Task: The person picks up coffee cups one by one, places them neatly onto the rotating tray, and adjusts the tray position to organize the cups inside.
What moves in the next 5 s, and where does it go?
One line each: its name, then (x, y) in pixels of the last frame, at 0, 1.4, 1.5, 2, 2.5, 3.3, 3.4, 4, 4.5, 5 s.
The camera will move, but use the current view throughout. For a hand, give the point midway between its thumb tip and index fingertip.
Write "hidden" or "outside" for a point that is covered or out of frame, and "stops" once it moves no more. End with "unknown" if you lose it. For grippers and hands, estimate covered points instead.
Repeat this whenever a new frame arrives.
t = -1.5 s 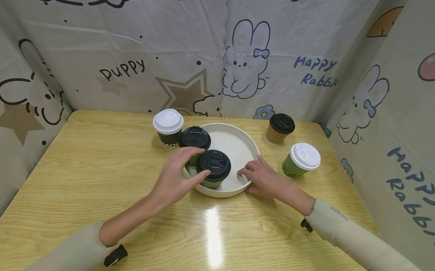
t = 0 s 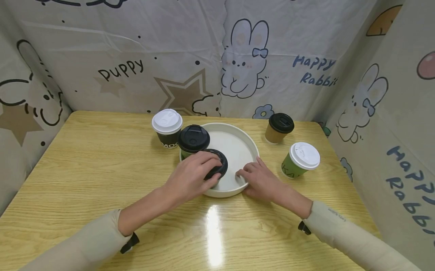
green cup with black lid: (212, 167) (199, 158) (199, 158) (198, 157) (198, 157) (197, 157) (197, 157) (197, 157) (195, 155) (195, 155)
green cup with black lid: (194, 143) (199, 131) stops
left hand: (215, 169) (196, 160) (196, 159) (195, 158) (196, 158) (195, 158) (195, 159) (195, 158) (184, 144) (153, 128)
right hand: (234, 182) (222, 188) (221, 189) (219, 189) (227, 185) (236, 177) stops

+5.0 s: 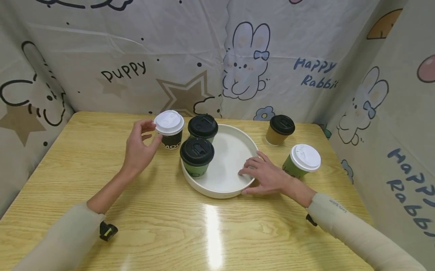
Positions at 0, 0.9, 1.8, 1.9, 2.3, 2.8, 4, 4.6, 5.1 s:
black cup with white lid: (170, 129) (170, 129) (170, 130) (170, 130) (168, 130) (161, 128) (168, 153) (189, 162) (210, 166)
left hand: (155, 129) (159, 130) (165, 129) (165, 129) (164, 128) (156, 127) (161, 152) (180, 161) (200, 165)

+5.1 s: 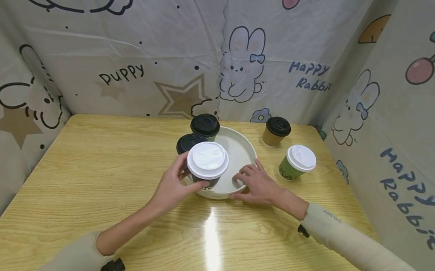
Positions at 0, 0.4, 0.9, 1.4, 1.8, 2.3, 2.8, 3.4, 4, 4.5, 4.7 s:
black cup with white lid: (208, 166) (213, 167) (217, 168) (218, 170) (218, 171) (217, 172) stops
left hand: (198, 166) (204, 166) (208, 167) unknown

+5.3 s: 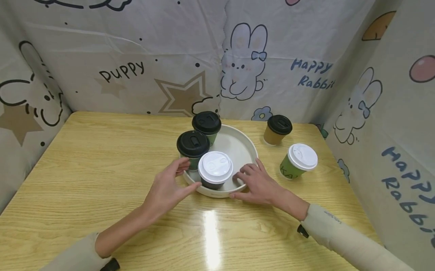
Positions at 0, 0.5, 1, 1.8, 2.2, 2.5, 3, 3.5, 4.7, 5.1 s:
green cup with black lid: (193, 150) (193, 150) (193, 150) (193, 150) (193, 150) (193, 150) (193, 150) (193, 150) (193, 142) (194, 139)
green cup with black lid: (207, 129) (207, 129) (207, 129) (207, 129) (207, 129) (207, 129) (207, 129) (207, 129) (213, 126) (216, 125)
black cup with white lid: (215, 172) (215, 172) (215, 171) (215, 171) (215, 172) (216, 172) (216, 172) (215, 171) (208, 168) (204, 165)
left hand: (192, 171) (193, 168) (217, 172) (220, 175) (220, 175) (219, 175) (220, 175) (219, 175) (209, 171) (203, 169)
right hand: (228, 186) (228, 186) (227, 186) (228, 185) (230, 184) (231, 182) (236, 177) (237, 177) (235, 180) (232, 182)

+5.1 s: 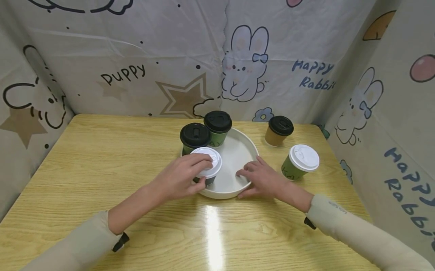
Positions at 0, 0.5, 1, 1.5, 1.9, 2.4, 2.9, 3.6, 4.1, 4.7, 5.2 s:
green cup with black lid: (195, 142) (197, 138) (200, 135) (202, 134) stops
green cup with black lid: (217, 128) (222, 128) (227, 129) (228, 129) stops
black cup with white lid: (205, 167) (202, 164) (200, 160) (199, 159) (198, 158) stops
left hand: (204, 172) (202, 169) (199, 166) (198, 164) (198, 163) (196, 161) (198, 159) (213, 189) (209, 188) (206, 190) (205, 191)
right hand: (233, 184) (229, 187) (224, 188) (223, 189) stops

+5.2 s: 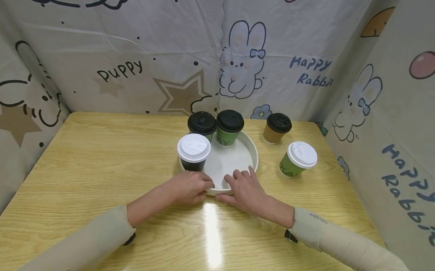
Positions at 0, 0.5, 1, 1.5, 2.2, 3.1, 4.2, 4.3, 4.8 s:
green cup with white lid: (298, 160) (298, 160) (298, 160) (298, 160) (298, 160) (298, 160) (297, 159) (297, 158) (295, 151)
right hand: (218, 188) (222, 179) (240, 165) (268, 157) (302, 155) (301, 164) (291, 157) (291, 156) (288, 151)

